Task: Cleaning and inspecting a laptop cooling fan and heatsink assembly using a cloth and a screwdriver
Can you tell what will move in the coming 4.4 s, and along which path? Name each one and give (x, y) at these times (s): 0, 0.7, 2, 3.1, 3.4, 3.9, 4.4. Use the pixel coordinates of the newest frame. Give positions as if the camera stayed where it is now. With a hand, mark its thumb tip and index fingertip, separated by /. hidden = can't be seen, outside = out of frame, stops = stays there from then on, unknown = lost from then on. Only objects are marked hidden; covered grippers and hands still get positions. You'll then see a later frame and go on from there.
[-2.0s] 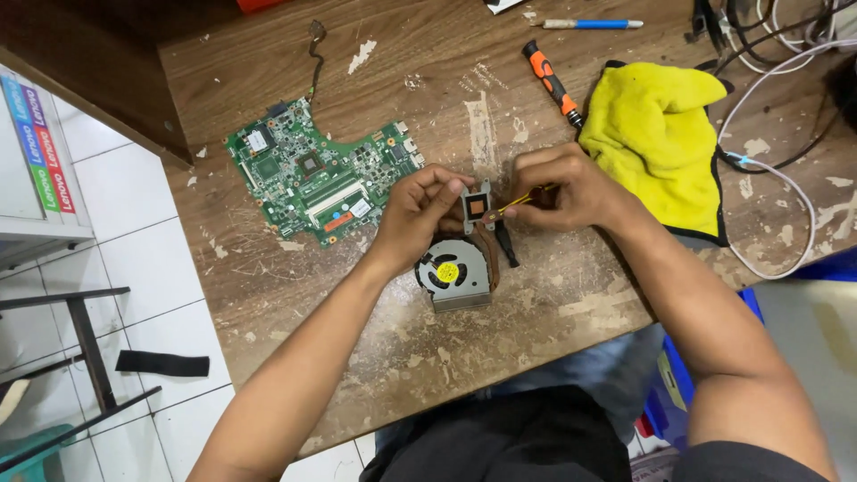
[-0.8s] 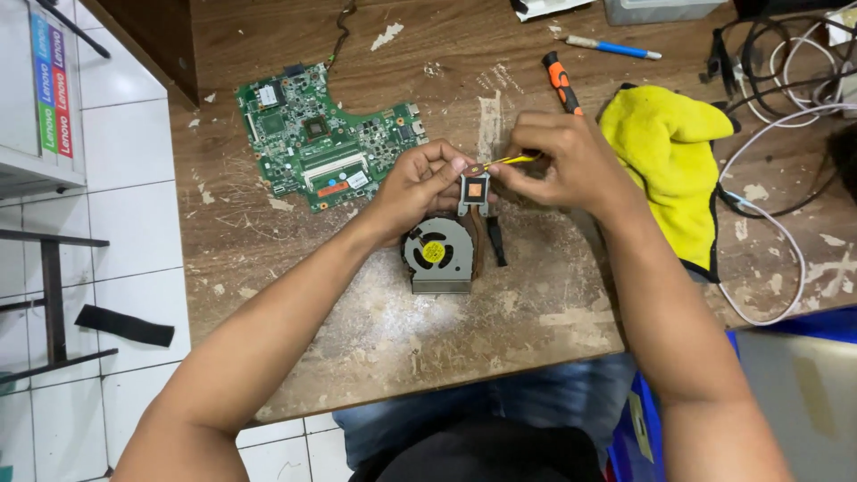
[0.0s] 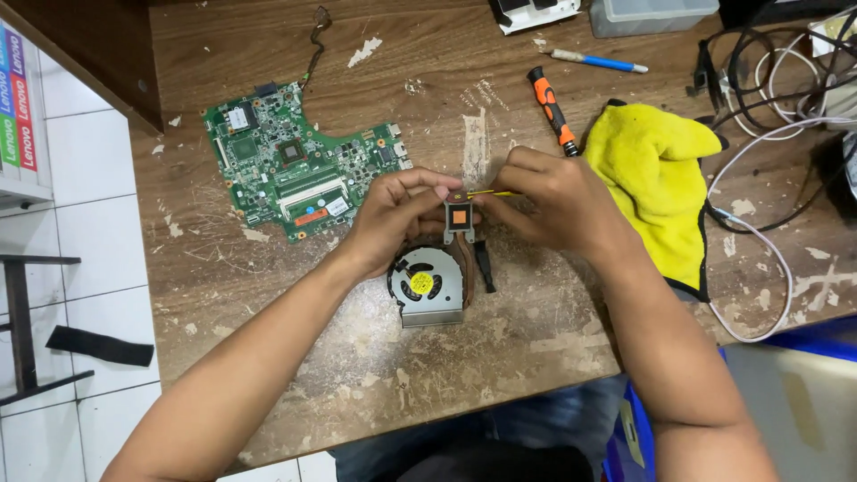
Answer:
small yellow-handled cleaning tool: (502, 193) (502, 194) (502, 188) (497, 194) (510, 189) (518, 198) (518, 205)
left hand: (441, 184)/(459, 186) (437, 188)/(459, 179) (445, 207)/(457, 171) (447, 209)/(454, 172) (446, 206)/(454, 169) (443, 202)/(448, 166) (441, 199)/(446, 162)
right hand: (479, 196)/(497, 197) (472, 202)/(507, 201) (480, 193)/(513, 197) (467, 196)/(503, 201) (483, 193)/(519, 198) (485, 213)/(517, 209) (481, 218)/(515, 214)

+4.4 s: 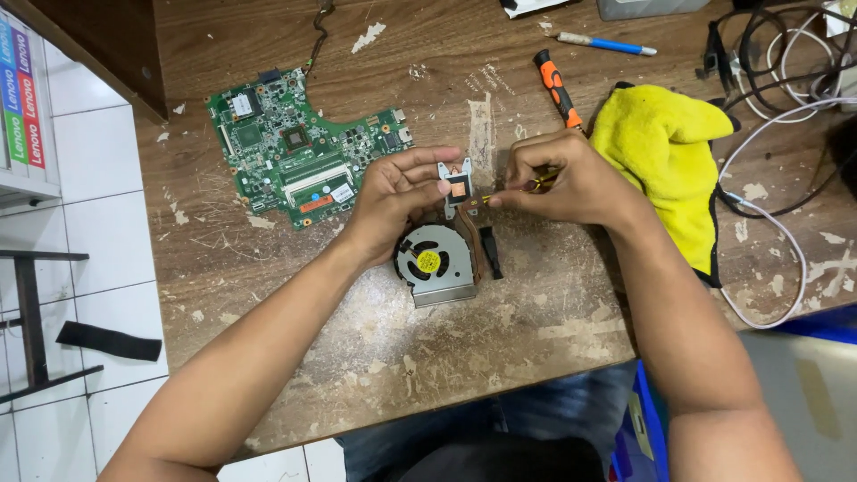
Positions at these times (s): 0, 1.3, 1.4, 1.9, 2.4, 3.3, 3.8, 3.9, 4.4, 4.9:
small yellow-handled cleaning tool: (528, 187) (521, 171) (520, 170) (520, 165) (508, 172) (516, 183) (526, 148) stops
left hand: (449, 183)/(454, 147) (447, 186)/(461, 169) (449, 179)/(463, 161) (455, 176)/(475, 151) (453, 180)/(469, 158) (449, 185)/(451, 168) (461, 185)/(464, 163) (461, 186)/(467, 164) (459, 183)/(469, 167) (462, 186)/(479, 163)
right hand: (490, 201)/(524, 196) (490, 176)/(518, 175) (489, 174)/(518, 174) (498, 171)/(530, 174) (483, 174)/(507, 178) (500, 184)/(524, 186) (494, 158)/(507, 155) (488, 161)/(503, 158) (490, 161)/(507, 159) (477, 171)/(492, 189)

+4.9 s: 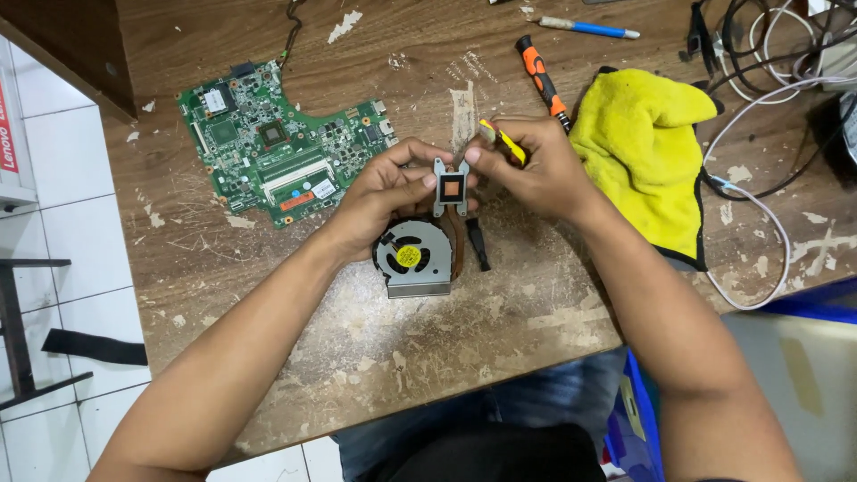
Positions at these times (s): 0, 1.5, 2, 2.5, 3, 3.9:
laptop cooling fan and heatsink assembly: (422, 238) (424, 254) (424, 254) (422, 258) stops
small yellow-handled cleaning tool: (508, 142) (491, 152) (491, 149) (486, 155) (486, 149) (475, 156)
left hand: (444, 178)/(461, 154) (431, 181)/(446, 175) (430, 183)/(446, 181) (432, 186)/(446, 183) (432, 186)/(446, 183) (439, 192)/(457, 190)
right hand: (460, 162)/(476, 180) (457, 169)/(458, 175) (461, 170)/(460, 174) (462, 183)/(463, 183) (457, 169)/(455, 172) (447, 194)/(443, 180)

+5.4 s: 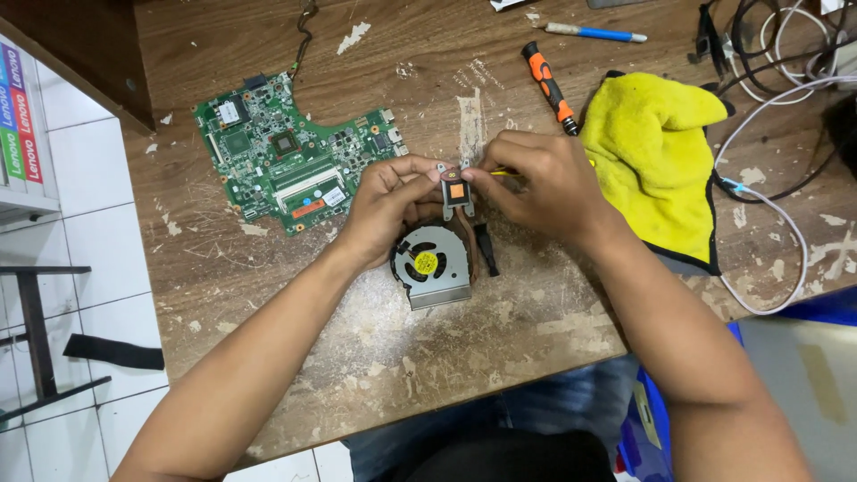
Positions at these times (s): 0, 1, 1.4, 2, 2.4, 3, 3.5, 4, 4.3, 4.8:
small yellow-handled cleaning tool: (503, 171) (508, 186) (496, 196) (505, 187) (516, 181) (506, 195) (499, 204) (501, 203) (502, 186) (505, 181)
left hand: (430, 174)/(445, 168) (423, 164)/(440, 163) (420, 162)/(437, 163) (418, 161)/(435, 162) (426, 163)/(443, 164) (425, 162)/(442, 163) (435, 166)/(452, 166) stops
right hand: (465, 170)/(486, 180) (470, 199)/(493, 195) (457, 201)/(479, 203) (467, 194)/(498, 195) (480, 185)/(514, 185) (471, 208)/(498, 205) (460, 216)/(490, 218) (463, 214)/(488, 214) (468, 195)/(494, 203) (471, 191)/(500, 198)

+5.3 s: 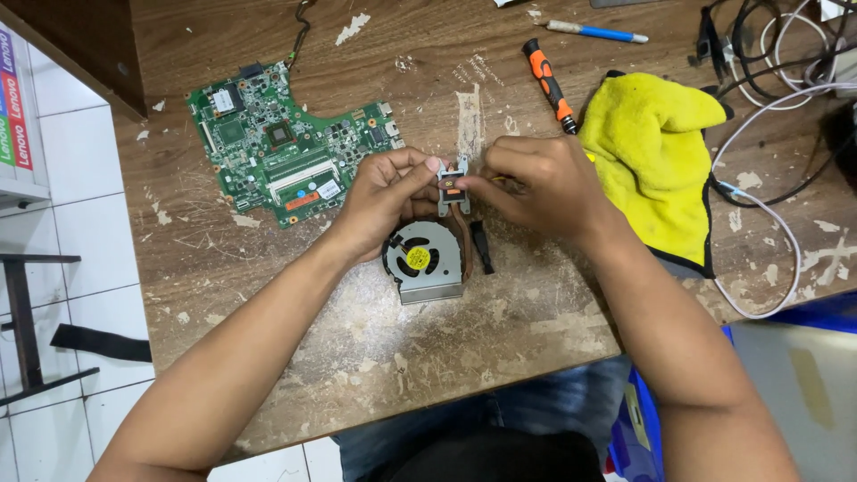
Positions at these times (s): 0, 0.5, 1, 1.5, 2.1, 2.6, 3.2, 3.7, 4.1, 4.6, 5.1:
small yellow-handled cleaning tool: (499, 179) (515, 168) (510, 172) (510, 175) (508, 168) (501, 170) (502, 177) (502, 182) (501, 178) (504, 167) (500, 177)
right hand: (462, 181)/(490, 189) (478, 175)/(518, 180) (472, 181)/(506, 182) (472, 180)/(497, 184) (491, 177)/(500, 174) (476, 184)/(478, 175) (477, 180)/(497, 177) (472, 187)/(499, 183) (469, 188)/(499, 185) (479, 175)/(510, 173) (477, 182)/(509, 183)

